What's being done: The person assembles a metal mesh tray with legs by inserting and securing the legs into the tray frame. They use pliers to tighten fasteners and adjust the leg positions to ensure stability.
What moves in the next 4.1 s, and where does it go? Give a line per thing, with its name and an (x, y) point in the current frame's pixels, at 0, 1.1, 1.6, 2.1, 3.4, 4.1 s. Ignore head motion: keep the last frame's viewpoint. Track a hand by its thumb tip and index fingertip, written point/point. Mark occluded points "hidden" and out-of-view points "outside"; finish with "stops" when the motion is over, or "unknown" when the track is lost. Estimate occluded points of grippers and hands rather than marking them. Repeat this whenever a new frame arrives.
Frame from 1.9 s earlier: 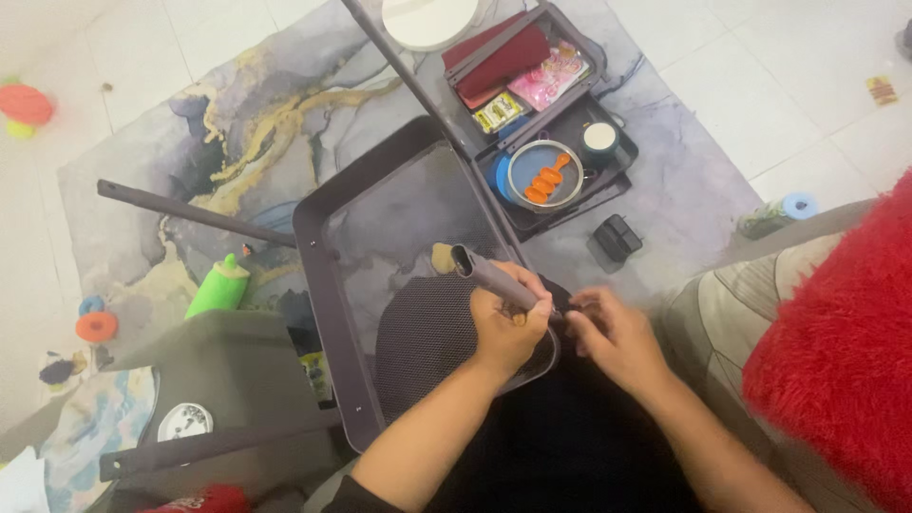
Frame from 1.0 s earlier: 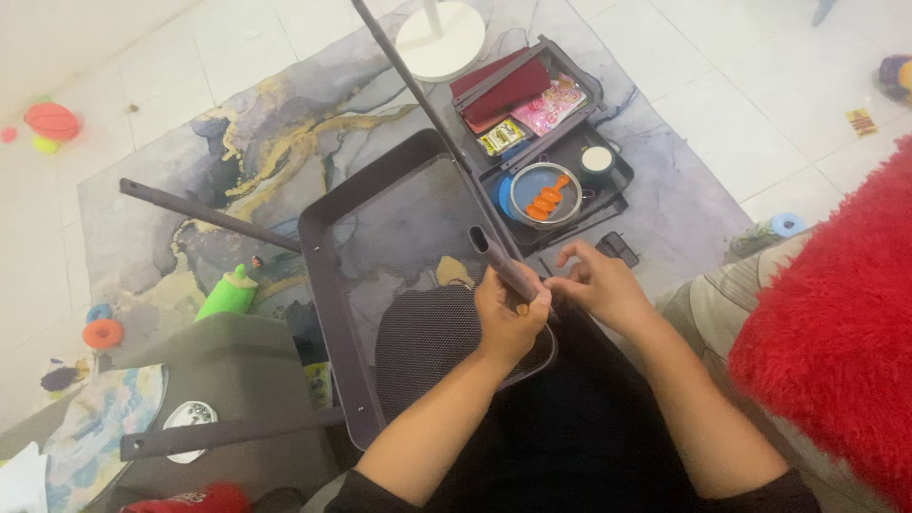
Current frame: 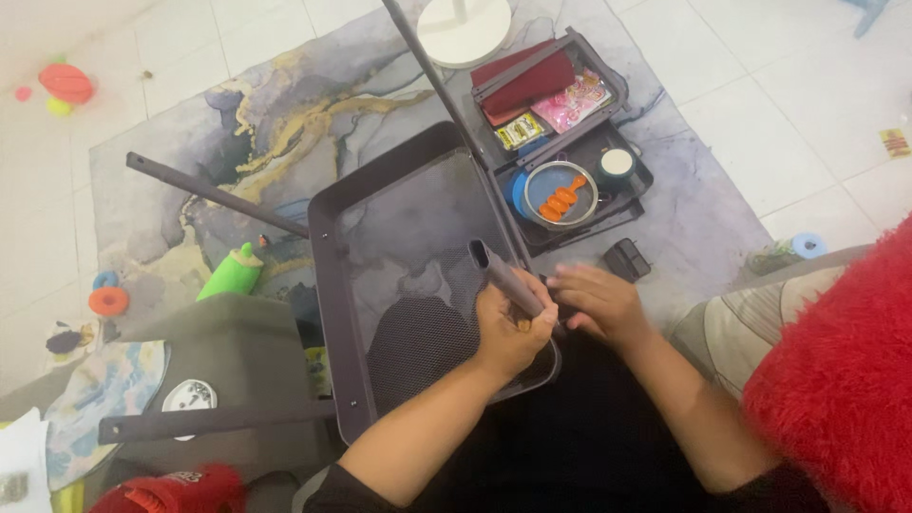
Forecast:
orange-handled pliers: (517, 316) (529, 313) (523, 314) (525, 311) (529, 300) (543, 295)
left hand: (551, 310)/(538, 297) (568, 316)/(541, 295) (571, 329)/(533, 294) (568, 316)/(536, 301) (553, 328)/(525, 285) (596, 302)/(557, 280)
right hand: (563, 328)/(560, 294) (591, 341)/(591, 327) (591, 344)/(589, 332) (596, 355)/(587, 339) (579, 354)/(579, 327) (578, 346)/(584, 316)

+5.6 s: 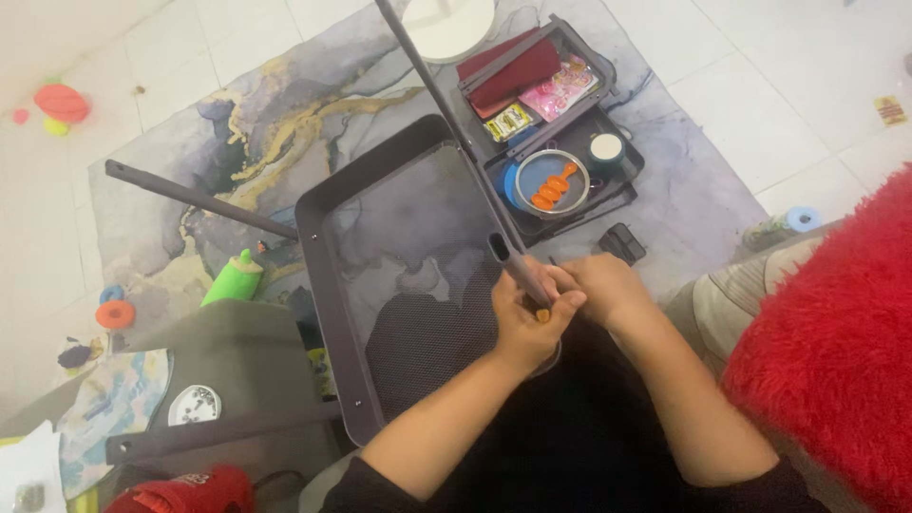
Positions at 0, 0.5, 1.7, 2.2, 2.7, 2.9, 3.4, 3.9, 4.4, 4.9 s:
gray metal mesh tray with legs: (425, 274) (433, 278) (439, 272) (427, 269) (430, 265) (433, 264) (438, 264) (433, 270) (424, 297) (411, 306)
orange-handled pliers: (536, 306) (530, 306) (519, 270) (525, 296) (537, 301) (538, 301) (538, 300) (531, 297) (502, 293) (384, 380)
small dark metal wrench: hidden hidden hidden hidden hidden hidden hidden (630, 258) (579, 288) (464, 397)
left hand: (579, 296)/(547, 287) (572, 295)/(543, 285) (549, 276)/(530, 255) (533, 304)/(530, 290) (543, 313)/(541, 290) (548, 310)/(542, 291) (549, 313)/(543, 290) (544, 303)/(530, 291) (522, 293)/(500, 285) (420, 371)/(402, 323)
right hand: (551, 276)/(561, 288) (573, 269)/(565, 251) (562, 281)/(558, 272) (561, 284)/(556, 266) (559, 290)/(554, 271) (563, 285)/(555, 272) (572, 286)/(561, 274) (614, 253)/(604, 249) (560, 265)/(537, 288) (423, 380)/(425, 365)

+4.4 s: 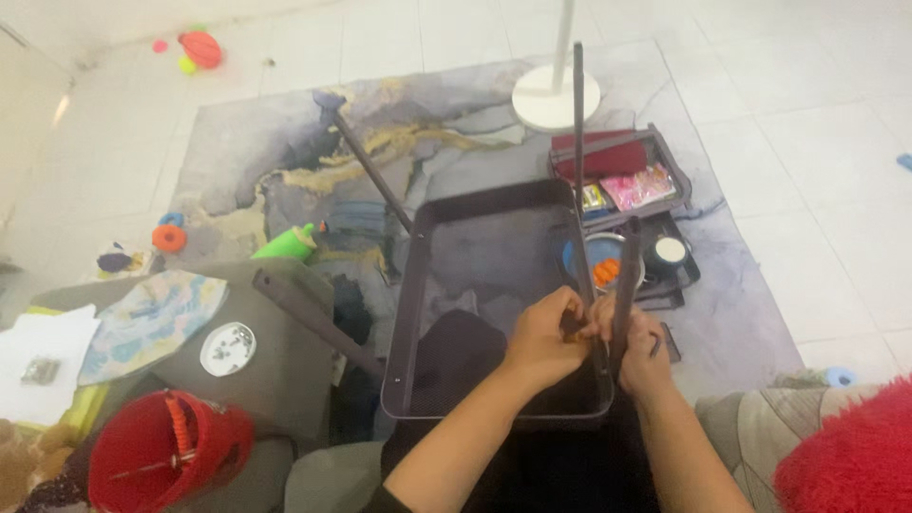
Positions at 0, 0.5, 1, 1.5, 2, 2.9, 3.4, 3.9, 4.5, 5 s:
gray metal mesh tray with legs: (499, 304) (505, 304) (502, 322) (506, 306) (553, 311) (500, 288) (497, 282) (482, 276) (508, 289) (508, 287)
orange-handled pliers: (573, 326) (465, 360) (383, 362) (345, 258) (394, 252) (405, 388) (405, 384) (339, 407) (467, 268) (468, 250)
small dark metal wrench: (654, 346) (520, 406) hidden hidden hidden (456, 421) hidden hidden hidden hidden
left hand: (592, 333)/(574, 319) (501, 363)/(497, 315) (418, 356)/(409, 324) (367, 251)/(336, 217) (417, 252)/(403, 219) (427, 385)/(405, 341) (430, 382)/(404, 341) (336, 408)/(340, 383) (464, 269)/(409, 232) (425, 287)/(432, 266)
right hand: (648, 318)/(606, 334) (492, 376)/(486, 364) (655, 296)/(643, 284) (642, 368)/(632, 352) (528, 420)/(512, 390) (440, 408)/(443, 413) (405, 315)/(401, 307) (415, 311)/(401, 316) (446, 304)/(442, 292) (459, 269)/(461, 283)

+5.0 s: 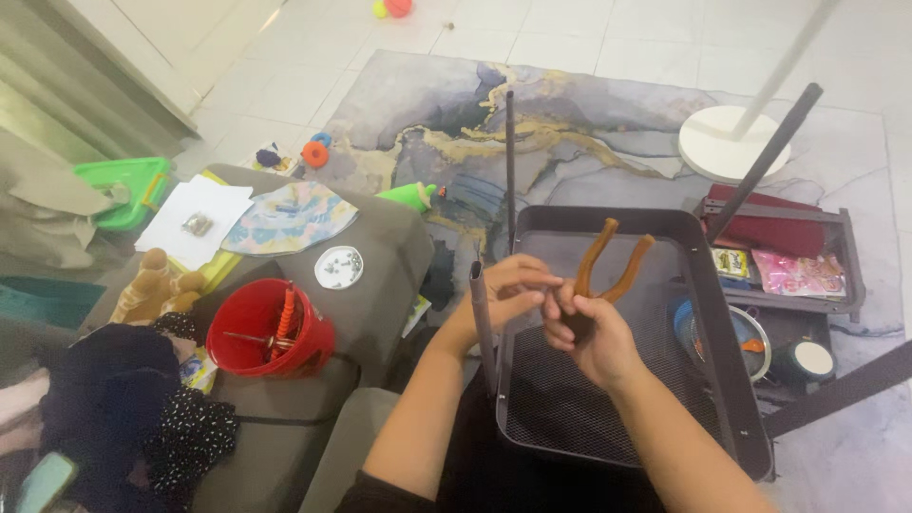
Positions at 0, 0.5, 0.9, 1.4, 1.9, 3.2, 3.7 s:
gray metal mesh tray with legs: (627, 335) (608, 323) (598, 319) (599, 309) (598, 309) (608, 310) (606, 308)
orange-handled pliers: (598, 282) (573, 278) (578, 272) (580, 272) (573, 274) (558, 340) (560, 357)
small dark metal wrench: hidden (527, 287) (506, 344) (484, 406) (483, 413) (485, 389) (483, 386)
left hand: (540, 299)/(553, 282) (515, 276)/(514, 270) (471, 321)/(476, 314) (488, 380)/(491, 378) (492, 385)/(494, 382) (520, 422)/(481, 367) (519, 423)/(478, 363)
right hand: (582, 297)/(577, 310) (558, 287)/(554, 304) (560, 282)/(559, 299) (561, 279)/(540, 283) (551, 281)/(535, 296) (557, 345)/(532, 304) (544, 373)/(538, 337)

